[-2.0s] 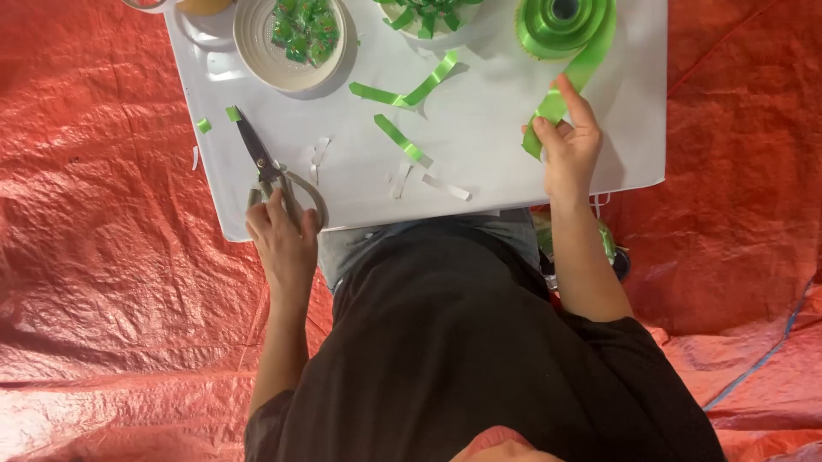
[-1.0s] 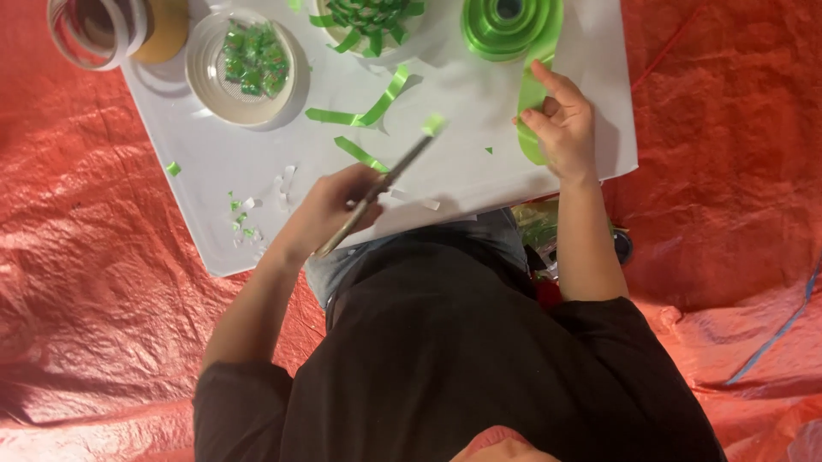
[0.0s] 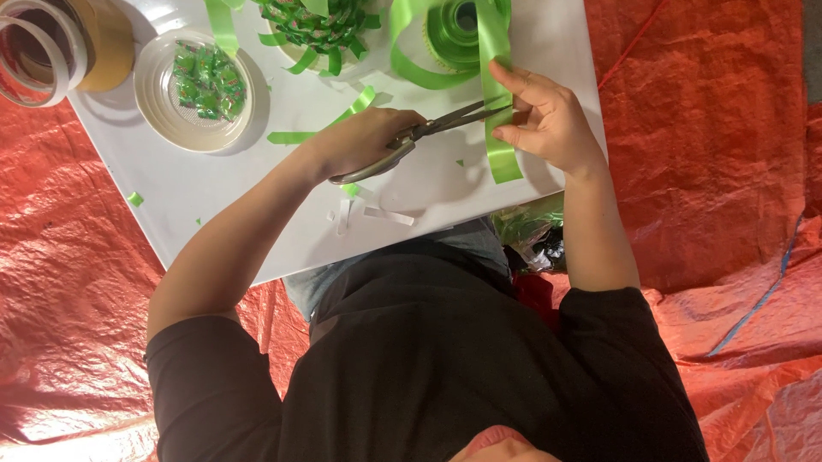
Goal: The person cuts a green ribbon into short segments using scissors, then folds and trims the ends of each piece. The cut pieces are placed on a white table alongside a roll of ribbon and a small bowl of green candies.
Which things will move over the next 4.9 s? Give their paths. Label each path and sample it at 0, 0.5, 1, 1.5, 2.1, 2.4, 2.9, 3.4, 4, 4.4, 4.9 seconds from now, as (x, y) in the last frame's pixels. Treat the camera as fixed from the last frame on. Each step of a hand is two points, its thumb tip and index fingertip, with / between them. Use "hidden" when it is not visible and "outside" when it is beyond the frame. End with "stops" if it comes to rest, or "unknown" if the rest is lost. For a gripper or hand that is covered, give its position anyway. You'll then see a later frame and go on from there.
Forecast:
metal scissors with grey handles: (411, 135) (419, 142) (412, 146) (409, 149) (403, 154) (403, 159) (404, 161) (403, 163) (401, 164) (402, 99) (404, 108)
green satin ribbon: (498, 109) (493, 129) (486, 133) (483, 136) (480, 138) (479, 139) (476, 143) (468, 148) (475, 144) (500, 144) (469, 86)
left hand: (395, 141)/(424, 133) (401, 150)/(429, 150) (395, 148)/(425, 156) (391, 152)/(421, 162) (385, 164)/(414, 169) (383, 172)/(415, 169) (379, 177)/(410, 160) (378, 179)/(406, 171) (375, 185)/(401, 168) (414, 119)/(399, 68) (437, 140)/(430, 111)
right hand: (496, 133)/(492, 69) (490, 151)/(484, 88) (484, 155)/(476, 88) (481, 159)/(473, 92) (480, 163)/(471, 96) (479, 167)/(470, 97) (471, 176)/(461, 104) (464, 180)/(450, 107) (470, 170)/(466, 89) (510, 174)/(486, 120) (495, 109)/(500, 54)

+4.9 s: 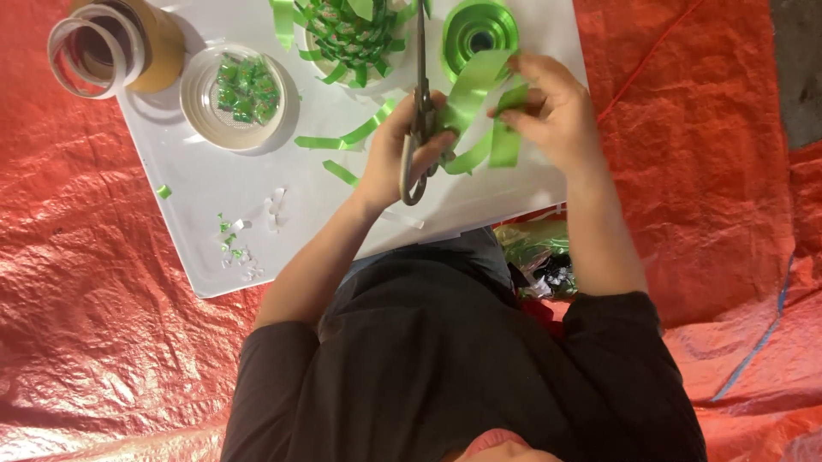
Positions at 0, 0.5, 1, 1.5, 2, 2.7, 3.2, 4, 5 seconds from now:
metal scissors with grey handles: (420, 105) (421, 133) (404, 126) (397, 122) (421, 133) (377, 130) (378, 113) (361, 103) (356, 106)
green satin ribbon: (478, 90) (463, 109) (460, 93) (456, 94) (459, 117) (452, 115) (412, 136) stops
left hand: (448, 135)/(443, 109) (428, 159)/(438, 132) (422, 153)/(423, 125) (423, 141)/(422, 122) (437, 155)/(434, 129) (423, 153)/(393, 114) (397, 128)/(392, 104) (392, 119)/(381, 94) (390, 122)/(378, 96)
right hand: (499, 114)/(505, 64) (473, 90)/(481, 55) (480, 64)/(485, 56) (530, 57)/(470, 40) (467, 78)/(443, 52) (526, 122)/(468, 35) (420, 134)/(422, 62) (421, 168)/(409, 149) (428, 168)/(410, 152)

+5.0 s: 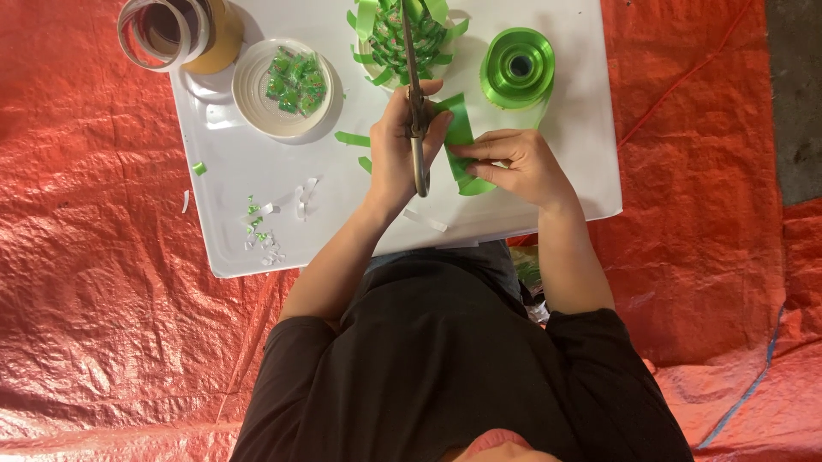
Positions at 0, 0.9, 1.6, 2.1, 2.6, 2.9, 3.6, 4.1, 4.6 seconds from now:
metal scissors with grey handles: (415, 98) (410, 98) (379, 133) (374, 196) (389, 191) stops
green satin ribbon: (460, 139) (454, 138) (472, 121) (456, 115) (441, 126) (435, 126) stops
left hand: (444, 117)/(438, 91) (438, 117)/(433, 91) (406, 159)/(400, 128) (344, 223)/(375, 182) (356, 210)/(389, 174) (356, 209)/(390, 174) (358, 211)/(389, 172) (357, 206)/(391, 173) (354, 208)/(389, 179)
right hand: (468, 167)/(454, 150) (465, 165)/(447, 149) (478, 144)/(467, 120) (466, 133)/(452, 112) (458, 144)/(437, 128) (454, 148)/(433, 134) (450, 143)/(428, 131) stops

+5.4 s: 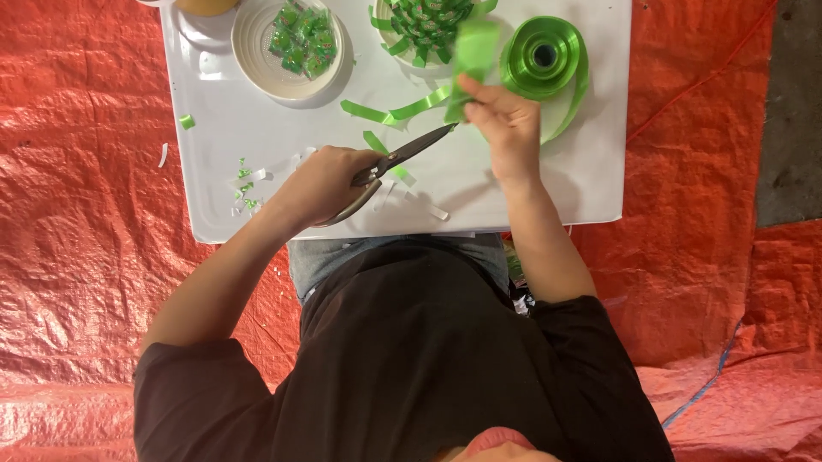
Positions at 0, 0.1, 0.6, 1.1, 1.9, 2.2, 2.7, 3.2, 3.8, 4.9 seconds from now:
metal scissors with grey handles: (383, 166) (383, 167) (369, 168) (441, 128) (464, 135) (470, 133) (429, 107) (413, 102) (405, 101) (394, 104)
green satin ribbon: (470, 71) (503, 59) (488, 130) (511, 174) (509, 147) (510, 143) (493, 128) (454, 128) (448, 134) (442, 137)
left hand: (362, 178)/(377, 181) (364, 181)/(382, 176) (369, 199)/(370, 174) (461, 162)/(452, 131) (484, 165)/(490, 135) (490, 164)/(490, 131) (467, 138)/(440, 98) (440, 125)/(420, 93) (440, 124)/(417, 93) (424, 117)/(403, 95)
right hand: (467, 107)/(467, 80) (496, 94)/(504, 66) (491, 150)/(508, 92) (501, 182)/(501, 165) (515, 168)/(500, 126) (501, 163)/(492, 125) (478, 130)/(473, 119) (452, 145)/(464, 142) (446, 142)/(443, 131) (445, 142)/(442, 140)

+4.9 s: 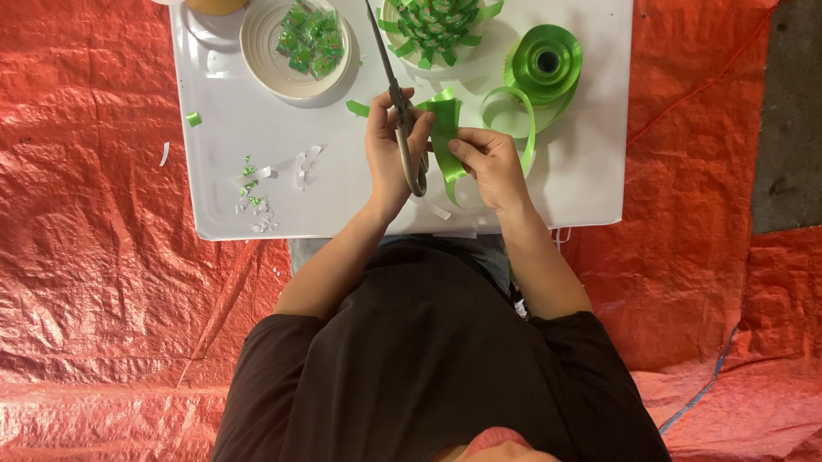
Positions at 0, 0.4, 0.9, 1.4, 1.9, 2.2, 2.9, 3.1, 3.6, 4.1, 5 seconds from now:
metal scissors with grey handles: (399, 103) (395, 102) (404, 99) (404, 101) (405, 102) (411, 106) (397, 99) (402, 109) (418, 117) (382, 136) (362, 126)
green satin ribbon: (446, 136) (448, 137) (448, 139) (448, 140) (452, 141) (453, 140) (444, 140) (456, 137) (457, 137) (470, 121) (649, 97)
left hand: (428, 115)/(408, 94) (432, 114)/(408, 89) (427, 119)/(418, 82) (428, 122)/(416, 81) (431, 124)/(419, 83) (439, 128)/(421, 85) (424, 114)/(406, 78) (433, 129)/(412, 88) (447, 143)/(429, 103) (384, 175)/(394, 139) (398, 162)/(388, 120)
right hand: (448, 141)/(446, 139) (449, 140)/(446, 137) (451, 143)/(447, 125) (451, 140)/(446, 129) (454, 144)/(450, 131) (455, 140)/(452, 131) (453, 150)/(448, 142) (460, 134)/(460, 124) (461, 124)/(461, 122) (474, 112)/(481, 118) (611, 65)/(594, 85)

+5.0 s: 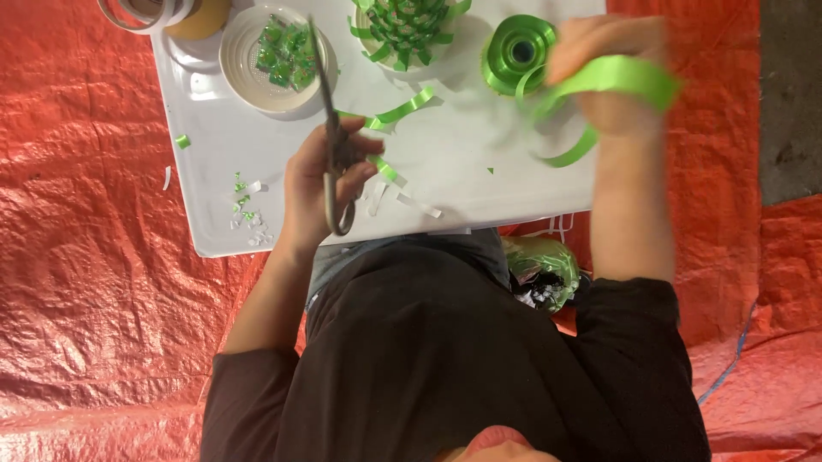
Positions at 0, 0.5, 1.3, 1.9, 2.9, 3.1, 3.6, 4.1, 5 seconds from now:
metal scissors with grey handles: (334, 133) (438, 137) (463, 212) (442, 211) (374, 181) (378, 179) (380, 180) (378, 183) (369, 189)
green satin ribbon: (614, 77) (502, 172) (500, 191) (484, 208) (433, 142) (431, 144) (433, 149) (439, 158) (452, 174)
left hand: (372, 165)/(360, 125) (458, 180)/(464, 147) (470, 198)/(476, 196) (455, 205)/(461, 198) (350, 217)/(376, 168) (350, 208)/(379, 164) (349, 208)/(381, 170) (349, 204)/(378, 179) (357, 209)/(371, 196)
right hand: (573, 49)/(560, 70) (462, 159)/(469, 171) (471, 172)/(473, 198) (451, 193)/(457, 203) (424, 152)/(412, 160) (417, 156)/(409, 175) (417, 160)/(412, 180) (424, 166)/(421, 190) (440, 158)/(429, 156)

